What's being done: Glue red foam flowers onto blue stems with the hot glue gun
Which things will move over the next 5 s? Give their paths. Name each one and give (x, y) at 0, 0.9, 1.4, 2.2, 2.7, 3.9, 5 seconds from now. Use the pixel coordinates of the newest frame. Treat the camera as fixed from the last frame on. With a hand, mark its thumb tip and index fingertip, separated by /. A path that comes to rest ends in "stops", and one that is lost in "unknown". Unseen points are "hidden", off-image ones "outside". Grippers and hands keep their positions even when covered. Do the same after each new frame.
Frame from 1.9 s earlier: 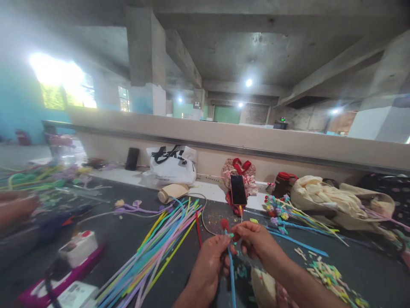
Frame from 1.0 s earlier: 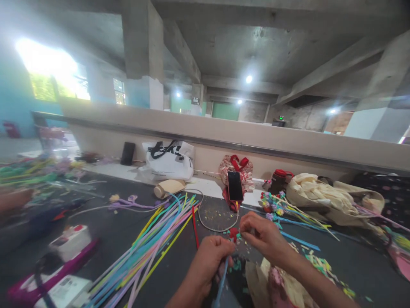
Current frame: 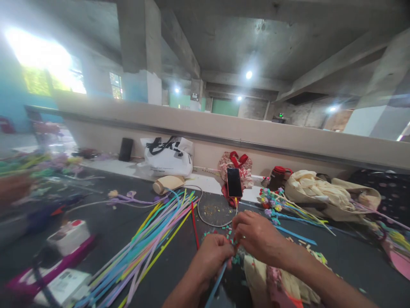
blue stem with red foam flower: (224, 267) (221, 264) (220, 252) (220, 259) (219, 261) (198, 248) (207, 251)
left hand: (232, 254)/(231, 258) (235, 248)/(233, 257) (230, 234)/(231, 238) (229, 228)/(230, 236) (228, 227)/(230, 234) (203, 211)/(205, 214) (215, 220)/(216, 225)

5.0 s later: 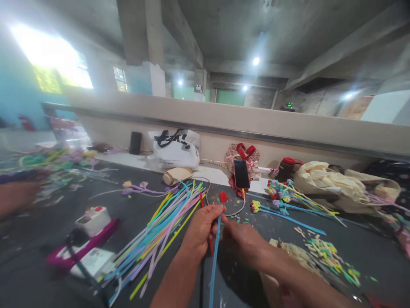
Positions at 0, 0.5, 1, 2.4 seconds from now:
blue stem with red foam flower: (217, 236) (235, 239) (241, 243) (265, 272)
pink hot glue gun: (299, 281) (299, 281) hidden (302, 289)
left hand: (225, 208)/(226, 213) (242, 222)/(242, 229) (246, 225)/(243, 237) (270, 254)/(267, 260)
right hand: (230, 238)/(227, 241) (252, 230)/(249, 227) (248, 227)/(249, 234) outside/(296, 291)

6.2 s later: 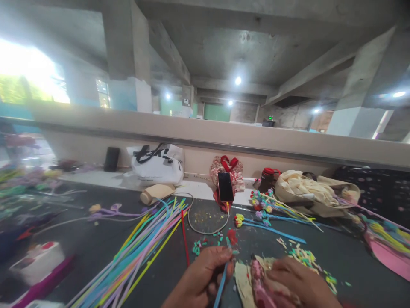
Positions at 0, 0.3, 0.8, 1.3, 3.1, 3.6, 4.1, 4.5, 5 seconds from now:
blue stem with red foam flower: (225, 270) (227, 278) (224, 285) (224, 292) (222, 267) (216, 259) (197, 256) (192, 256) (184, 254)
pink hot glue gun: (265, 289) (270, 304) stops
left hand: (234, 250)/(231, 266) (236, 256)/(233, 280) (241, 264)/(241, 276) (241, 277)/(244, 292) (229, 250)/(228, 258) (224, 239)/(221, 248) (205, 227)/(202, 241) (201, 225)/(198, 240) (194, 222)/(192, 231)
right hand: (275, 292)/(266, 284) (247, 267)/(242, 260) (254, 247)/(256, 255) (246, 255)/(247, 265) (265, 246)/(257, 241) (268, 244)/(262, 241) (292, 226)/(285, 223) (243, 245)/(239, 250) (229, 247)/(222, 248)

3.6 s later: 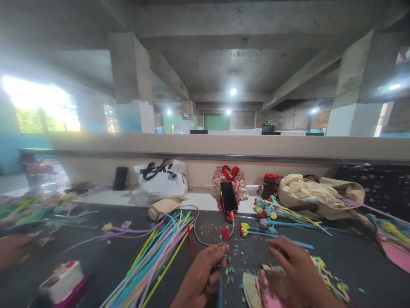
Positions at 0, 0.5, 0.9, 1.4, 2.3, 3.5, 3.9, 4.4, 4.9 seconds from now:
blue stem with red foam flower: (222, 268) (204, 266) (200, 267) (192, 265) (192, 280) (228, 273) (222, 277) (226, 281) (220, 279)
small green foam leaf: hidden hidden hidden hidden hidden (237, 250) (234, 254) (231, 258) (238, 255)
left hand: (228, 247)/(226, 257) (210, 237)/(208, 252) (206, 236)/(204, 250) (199, 233)/(197, 242) (198, 248)/(197, 265) (233, 248)/(233, 260) (229, 250)/(228, 263) (233, 255)/(231, 263) (227, 253)/(226, 259)
right hand: (273, 250)/(267, 248) (294, 231)/(288, 228) (248, 253)/(245, 259) (236, 256)/(229, 258) (208, 264)/(207, 268) (243, 256)/(243, 262) (238, 260)/(237, 265) (236, 261)/(235, 267) (241, 257)/(243, 262)

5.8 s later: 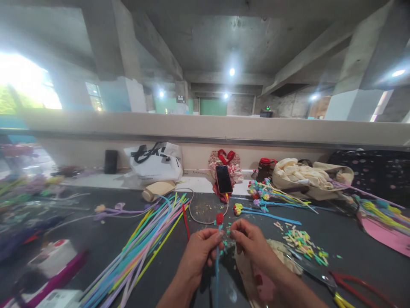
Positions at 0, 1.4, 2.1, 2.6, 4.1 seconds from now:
blue stem with red foam flower: (218, 254) (233, 269) (239, 277) (238, 265) (223, 258)
pink hot glue gun: (265, 287) (268, 279) (301, 246) (322, 228) hidden
cream cloth rag: (264, 267) (264, 267) (271, 272) (274, 274) (246, 268)
left hand: (225, 231)/(224, 240) (237, 245)/(233, 257) (245, 259)/(247, 265) (244, 246)/(244, 256) (228, 247)/(229, 248)
right hand: (230, 231)/(231, 237) (281, 280)/(279, 274) (306, 254)/(292, 246) (316, 234)/(310, 237) unknown

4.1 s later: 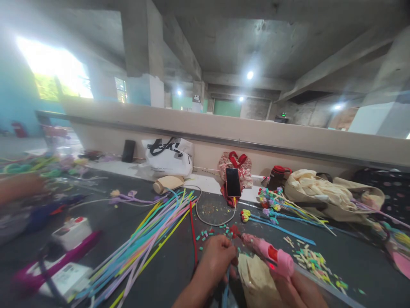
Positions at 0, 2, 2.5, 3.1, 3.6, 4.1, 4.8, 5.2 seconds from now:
blue stem with red foam flower: (228, 265) (228, 265) (233, 282) (231, 277) (233, 284) (230, 285) (231, 287) (233, 275)
pink hot glue gun: hidden (272, 293) (276, 306) stops
left hand: (233, 254)/(235, 256) (240, 248)/(238, 260) (248, 265)/(246, 277) (239, 265)/(240, 279) (238, 272)/(244, 289) (238, 275)/(245, 290) (237, 275)/(247, 285) (239, 266)/(243, 280)

